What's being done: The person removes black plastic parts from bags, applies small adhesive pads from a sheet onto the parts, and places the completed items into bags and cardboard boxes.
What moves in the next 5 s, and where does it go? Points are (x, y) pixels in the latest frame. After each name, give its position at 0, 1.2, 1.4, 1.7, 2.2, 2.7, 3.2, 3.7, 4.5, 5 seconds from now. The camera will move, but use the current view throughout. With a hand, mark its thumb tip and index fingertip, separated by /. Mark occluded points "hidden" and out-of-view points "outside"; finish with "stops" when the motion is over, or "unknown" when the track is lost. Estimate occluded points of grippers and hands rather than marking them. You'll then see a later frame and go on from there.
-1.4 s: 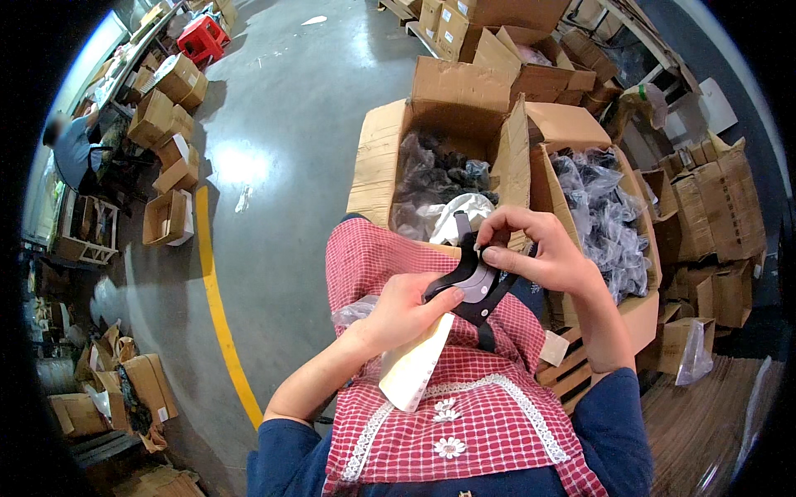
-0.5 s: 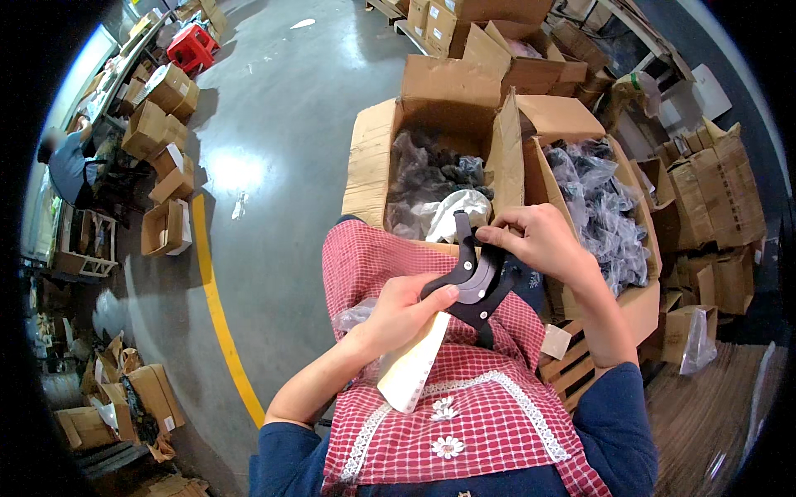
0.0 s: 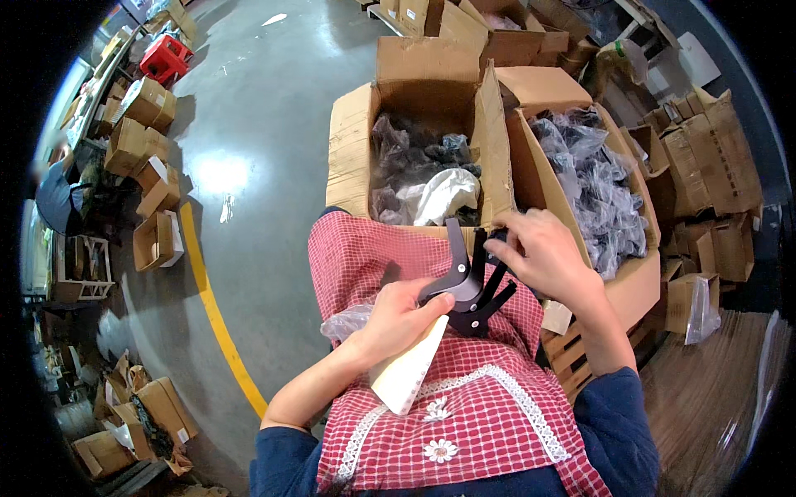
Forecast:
bunch of black plastic corner brackets: (470, 286) (430, 217) (401, 180) (356, 157) (325, 161) (392, 176) (458, 218) (427, 274) (432, 273) (427, 287)
yellow adhesive pad sheet: (408, 367) (408, 318) (419, 271) (440, 270) (418, 203) (421, 191) (426, 176) stops
clear plastic bag: (346, 323) (341, 299) (351, 281) (375, 252) (382, 193) (469, 175) stops
left hand: (451, 299)/(448, 298) (420, 240)/(420, 234) (396, 203)/(403, 205) (346, 179)/(358, 181) (325, 187)/(343, 195) (401, 218)/(386, 199) (397, 237)/(411, 229) (423, 274)/(423, 218) (432, 287)/(425, 249) (414, 283)/(409, 255)
right hand: (494, 251)/(498, 231) (465, 261)/(468, 248) (425, 290)/(426, 265) (470, 274)/(444, 253) (434, 202)/(429, 196) (408, 194)/(419, 155) (462, 216)/(449, 174) (460, 262)/(455, 219) (467, 270)/(449, 218) (476, 302)/(472, 288)

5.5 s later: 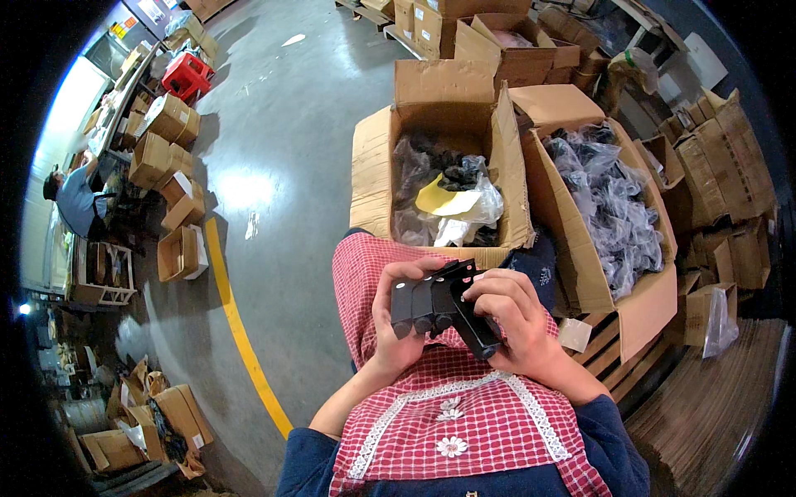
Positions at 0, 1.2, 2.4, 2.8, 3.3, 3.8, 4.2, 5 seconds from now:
bunch of black plastic corner brackets: (442, 306) (439, 308) (469, 304) (473, 274) (461, 270) (449, 255) (466, 278) (452, 282)
left hand: (422, 316)/(419, 272) (442, 325)/(430, 278) (448, 286)/(465, 288) (430, 269)/(437, 252) (431, 273)/(430, 252) (425, 263)/(429, 246) (423, 254)/(443, 264) (443, 279)/(463, 273)
right hand: (474, 327)/(480, 306) (474, 319)/(468, 294) (496, 283)/(481, 254) (513, 252)/(499, 240) (498, 254)/(484, 248) (494, 254)/(480, 245) (511, 253)/(496, 248) (475, 250)/(471, 228)

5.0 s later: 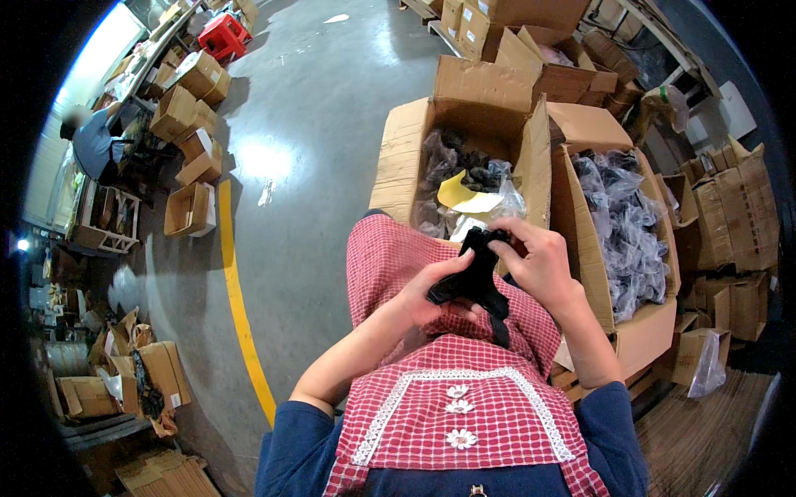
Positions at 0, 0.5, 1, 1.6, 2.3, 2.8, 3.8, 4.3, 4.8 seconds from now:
bunch of black plastic corner brackets: (473, 273) (471, 251) (469, 244) (470, 236) (456, 251) (469, 265) (470, 288) (494, 266) (491, 264)
left hand: (467, 268)/(483, 267) (441, 228)/(455, 228) (440, 226)/(456, 229) (434, 227)/(451, 235) (447, 236)/(467, 238) (467, 266)/(475, 248) (451, 252)/(481, 270) (484, 285)/(488, 282) (473, 279)/(484, 293)
right hand: (499, 246)/(499, 225) (538, 243)/(529, 231) (528, 242)/(517, 237) (544, 249)/(538, 231) (491, 290)/(473, 272) (490, 248)/(499, 210) (492, 282)/(472, 270) (500, 274)/(486, 252) (499, 281)/(492, 265)

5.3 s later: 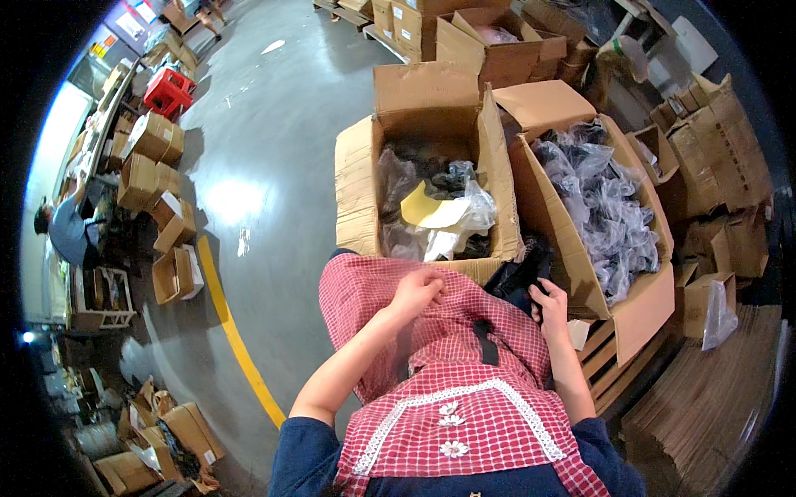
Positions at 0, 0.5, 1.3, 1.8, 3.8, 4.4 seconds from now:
bunch of black plastic corner brackets: (525, 271) (526, 269) (511, 269) (518, 272) (473, 333) (485, 291)
clear plastic bag: (474, 211) (482, 200) (458, 250) (472, 241) (497, 272) (489, 260)
left hand: (439, 282)/(443, 276) (472, 235)/(475, 225) (406, 255)/(407, 254) (422, 260)/(418, 257) (437, 284)/(441, 277) (453, 315)/(459, 307)
right hand: (531, 286)/(533, 277) (530, 286)/(530, 280) (517, 280)/(518, 272) (524, 279)/(520, 276) (497, 335)/(474, 319) (502, 291)/(500, 283)

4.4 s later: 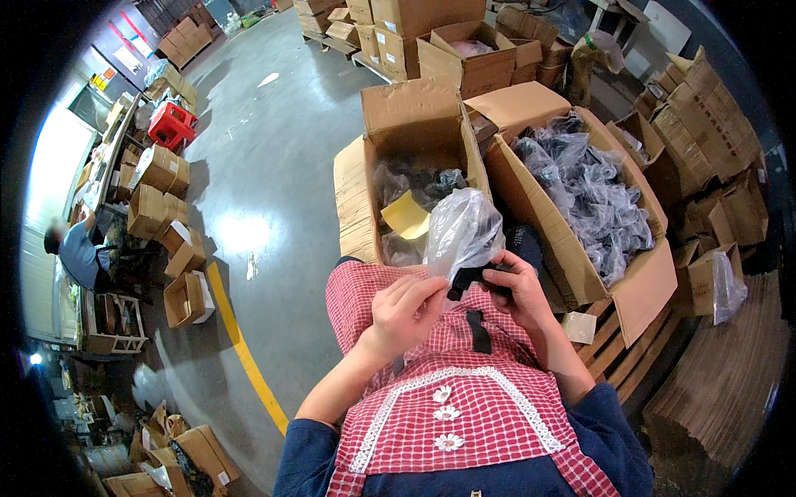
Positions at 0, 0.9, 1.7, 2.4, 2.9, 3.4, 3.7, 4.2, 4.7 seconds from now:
bunch of black plastic corner brackets: (473, 273) (465, 301) (441, 317) (443, 329) (437, 318) (451, 318) (449, 322) stops
clear plastic bag: (464, 232) (483, 291) (435, 323) (438, 328) (437, 324) (446, 326) (447, 333) (441, 333) (438, 333)
left hand: (439, 292)/(442, 281) (436, 254)/(462, 263) (374, 289)/(426, 292) (387, 296)/(426, 294) (428, 323)/(435, 290) (396, 294)/(437, 292) (387, 292)/(427, 300) (397, 361)/(409, 323) (394, 317)/(394, 310)
right hand: (488, 272)/(486, 265) (490, 288)/(486, 274) (481, 351)/(456, 295) (467, 349)/(467, 335) (499, 345)/(493, 328) (449, 355)/(436, 290) (441, 348)/(425, 311) (436, 348)/(413, 326) (453, 368)/(424, 317)

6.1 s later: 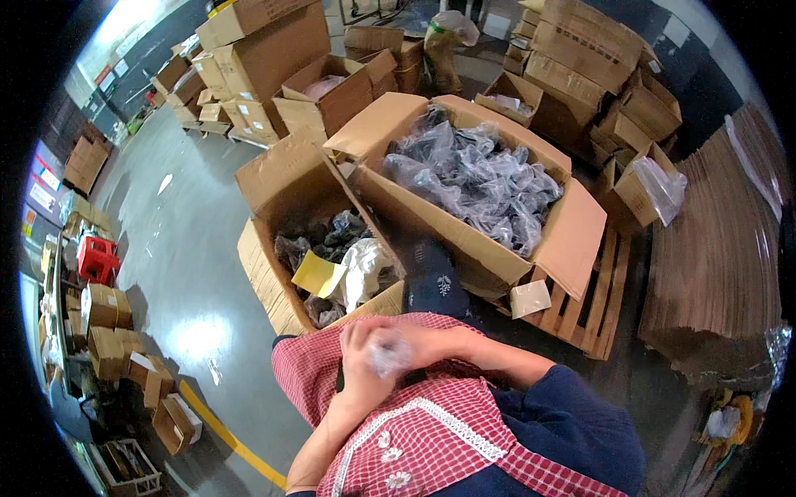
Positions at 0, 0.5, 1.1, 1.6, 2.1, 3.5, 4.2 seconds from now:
bunch of black plastic corner brackets: (392, 363) (516, 226) (543, 208) (563, 230) (566, 229) (547, 206) (531, 193)
clear plastic bag: (388, 353) (525, 208) (543, 200) (569, 224) (570, 222) (545, 199) (529, 190)
left hand: (394, 347)/(392, 338) (335, 334)/(348, 328) (298, 362)/(302, 357) (310, 365)/(312, 358) (319, 367)/(319, 361) (308, 349)/(309, 347) (298, 363)/(299, 360)
right hand: (385, 373)/(363, 350) (520, 195)/(526, 189) (560, 194)/(560, 187) (568, 205)/(555, 205) (567, 192)/(549, 192) (562, 203)/(562, 196) (545, 179)/(540, 175)

